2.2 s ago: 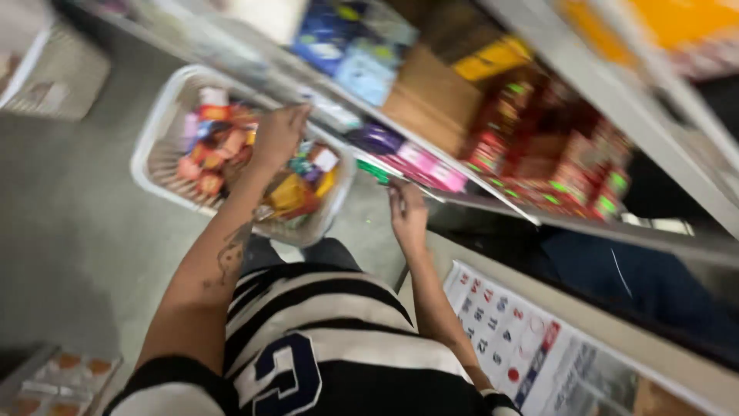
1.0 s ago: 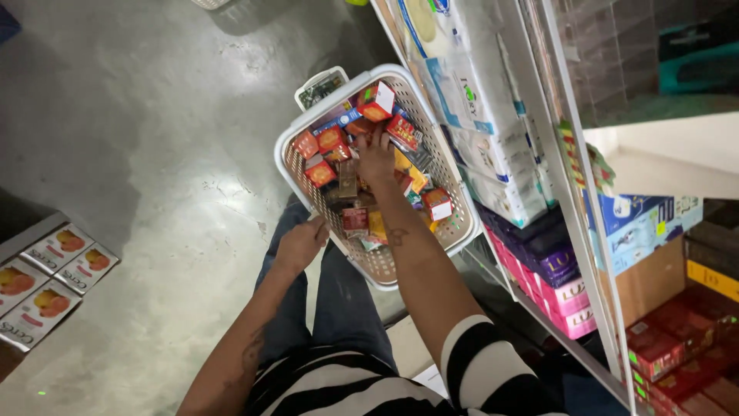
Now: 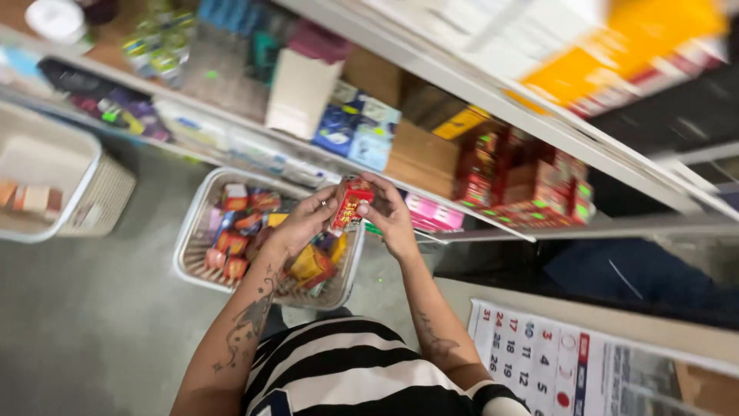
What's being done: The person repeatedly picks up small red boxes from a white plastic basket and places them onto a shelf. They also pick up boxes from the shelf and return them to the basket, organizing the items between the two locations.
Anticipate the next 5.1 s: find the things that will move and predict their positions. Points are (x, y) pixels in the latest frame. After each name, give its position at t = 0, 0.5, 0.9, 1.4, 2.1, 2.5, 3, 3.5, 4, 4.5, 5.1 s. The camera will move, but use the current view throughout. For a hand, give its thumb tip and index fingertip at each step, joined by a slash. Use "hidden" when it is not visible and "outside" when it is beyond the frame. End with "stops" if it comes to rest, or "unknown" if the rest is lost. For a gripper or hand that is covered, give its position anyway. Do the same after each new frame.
small red box: (350, 205) (452, 212) (473, 201) (519, 198) (510, 159) hidden hidden hidden hidden hidden hidden
small red box: (266, 201) (266, 201) (266, 201) (266, 201) (266, 201) (266, 201) (266, 201) (266, 201) (266, 201) (266, 201) (268, 233)
white plastic basket of assorted boxes: (269, 239) (269, 239) (269, 239) (269, 239) (269, 239) (269, 239) (269, 239) (269, 239) (269, 239) (269, 239) (274, 266)
left hand: (333, 200)/(346, 187) (430, 227)/(447, 185) (450, 201)/(454, 186) (495, 209)/(506, 182) (507, 171)/(500, 146) (510, 157)/(502, 149) (495, 158)/(492, 152) (497, 161)/(491, 151) (408, 220)/(406, 227) (257, 288)/(258, 290) (245, 289)/(254, 296)
right hand: (360, 209)/(365, 176) (445, 232)/(475, 197) (460, 226)/(504, 187) (497, 214)/(536, 197) (546, 210)/(567, 196) (556, 218)/(570, 203) (543, 206)/(570, 189) (543, 203)/(569, 186) (429, 234)/(430, 217) (296, 248)/(287, 238) (279, 235)/(272, 224)

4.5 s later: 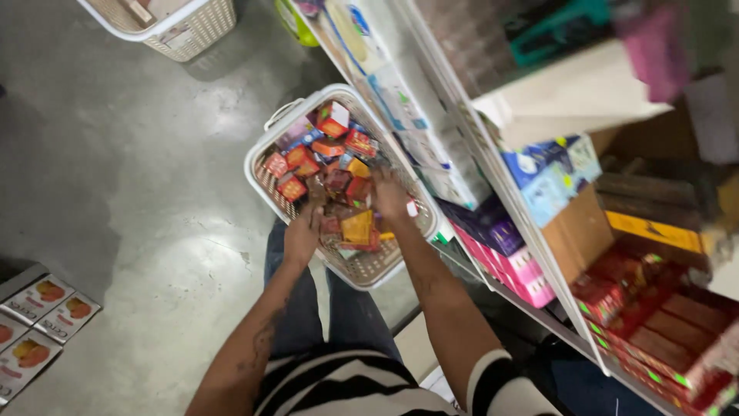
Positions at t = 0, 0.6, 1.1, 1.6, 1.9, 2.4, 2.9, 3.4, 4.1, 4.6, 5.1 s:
small red box: (361, 143) (355, 147) (440, 201) (712, 402) outside outside outside (738, 338) hidden hidden hidden
white plastic basket of assorted boxes: (343, 187) (344, 192) (368, 184) stops
left hand: (319, 210)/(316, 208) (308, 204)/(310, 214) (423, 191)/(426, 180) (639, 372)/(705, 350) (681, 409)/outside outside (709, 401)/outside outside/(732, 300) (689, 272)/(684, 265) (689, 266)/(683, 253) (664, 269)/(665, 250)
right hand: (374, 188)/(373, 171) (363, 156)/(364, 141) (429, 216)/(454, 181) (637, 363)/(699, 350) (668, 392)/(735, 390) outside (727, 411)/outside (737, 393)/outside (715, 367)/outside (712, 365)/outside (710, 373)/outside

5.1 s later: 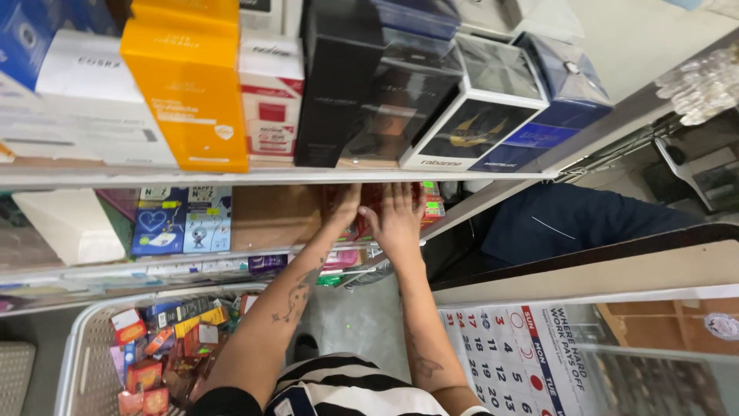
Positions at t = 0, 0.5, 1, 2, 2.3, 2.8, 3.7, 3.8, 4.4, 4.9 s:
dark red and orange box: hidden hidden hidden outside outside outside outside outside (218, 406) (228, 401)
yellow box: (244, 372) (244, 372) (244, 372) (244, 372) (244, 372) (244, 372) (264, 367) (266, 368) (253, 374) (238, 390)
white plastic basket of assorted boxes: (173, 358) (173, 358) (173, 358) (193, 380) (205, 380) (197, 370) (208, 370) (216, 369) stops
left hand: (356, 180)/(352, 171) (357, 187)/(354, 177) (234, 354)/(240, 353) outside outside outside outside outside (234, 410)/(222, 400) (263, 399)/(240, 401)
right hand: (361, 209)/(390, 181) (365, 221)/(389, 182) (261, 359)/(244, 350) (209, 395)/(197, 398) (217, 325)/(211, 324) (265, 348)/(256, 344) (274, 379)/(259, 344) (275, 381)/(258, 344) (263, 380)/(244, 368) (249, 354)/(236, 338)

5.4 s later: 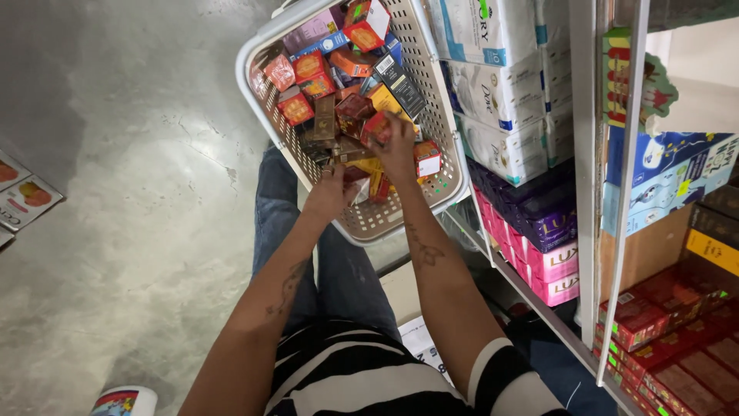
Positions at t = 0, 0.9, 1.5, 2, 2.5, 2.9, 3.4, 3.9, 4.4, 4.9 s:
red box with green price sticker: (376, 131) (389, 168) (494, 228) (655, 410) (695, 381) (677, 362) (667, 356) (666, 352) (678, 362) (678, 362)
dark red and orange box: (353, 178) (352, 177) hidden hidden hidden hidden hidden hidden (404, 231) (366, 168)
yellow box: (367, 169) (384, 183) stops
white plastic basket of assorted boxes: (351, 117) (351, 117) (351, 117) (351, 117) (351, 117) (351, 117) (351, 117) (351, 117) (351, 117) (381, 112)
left hand: (357, 189)/(342, 166) (351, 195)/(340, 161) (471, 245)/(478, 199) (601, 388)/(654, 348) (645, 345)/(706, 342) (626, 321)/(664, 329) (621, 326)/(655, 328) (621, 332)/(664, 337) (495, 162)/(472, 168) (324, 173)/(317, 177)
right hand: (366, 143)/(385, 109) (400, 171)/(398, 157) (510, 246)/(506, 207) (619, 415)/(710, 406) (671, 396)/outside (690, 387)/(727, 381) (692, 379)/(707, 369) (679, 369)/(693, 355) (517, 282)/(542, 265) (340, 176)/(371, 153)

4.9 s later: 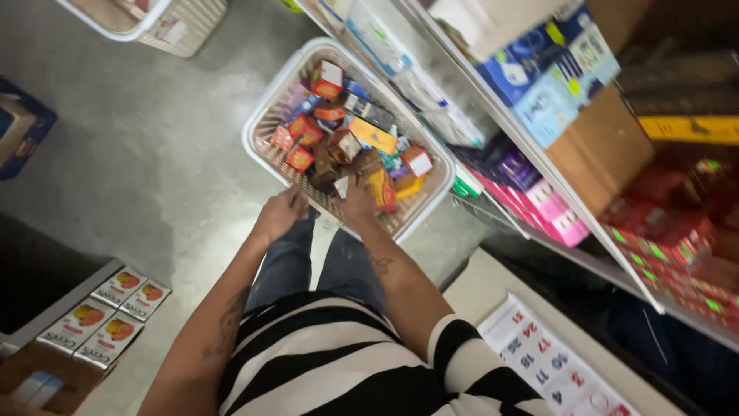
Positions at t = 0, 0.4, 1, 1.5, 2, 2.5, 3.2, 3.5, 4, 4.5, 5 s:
dark red and orange box: (345, 185) (356, 197) (461, 218) (644, 296) (670, 302) outside outside outside outside outside outside
white plastic basket of assorted boxes: (349, 141) (353, 156) stops
left hand: (301, 194)/(301, 201) (318, 197)/(323, 175) (441, 218)/(454, 175) (553, 259)/(604, 212) (614, 222)/(631, 189) (668, 246)/(658, 206) (734, 199)/outside (709, 184)/(699, 170) (660, 163)/(653, 148) (694, 188)/(691, 168) (689, 205)/(708, 171)
right hand: (332, 201)/(352, 175) (372, 175)/(366, 183) (485, 185)/(457, 184) (609, 246)/(605, 226) (597, 280)/(663, 243) (676, 264)/outside (730, 233)/outside (711, 214)/outside (722, 237)/outside (651, 283)/(689, 265) (651, 287)/(692, 269)

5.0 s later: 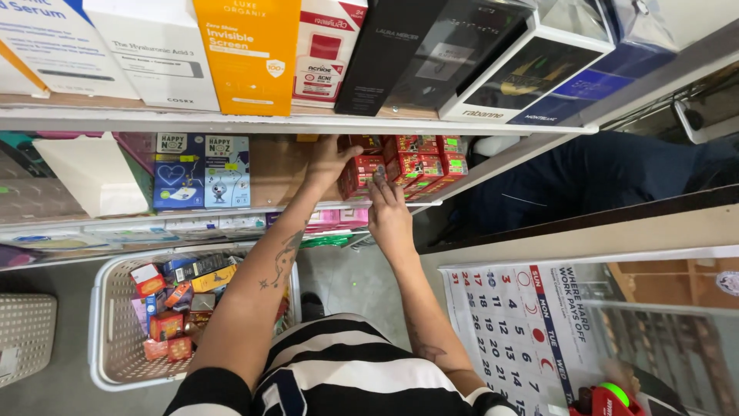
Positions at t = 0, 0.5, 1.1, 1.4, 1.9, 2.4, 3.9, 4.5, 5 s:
dark red and orange box: (364, 144) (363, 166) (365, 170) (352, 160) (361, 175) (354, 171) (362, 144) (369, 145) (368, 146)
left hand: (363, 150)/(350, 129) (350, 178)/(336, 146) (353, 201)/(336, 150) (349, 184)/(321, 135) (336, 174)/(343, 164) (342, 194)/(328, 150) (352, 144)/(346, 134) (362, 145)/(356, 132) (346, 153)/(342, 141)
right hand: (376, 207)/(371, 181) (370, 186)/(396, 152) (357, 201)/(379, 149) (361, 204)/(381, 167) (367, 193)/(378, 167) (362, 201)/(378, 168) (380, 206)/(379, 180) stops

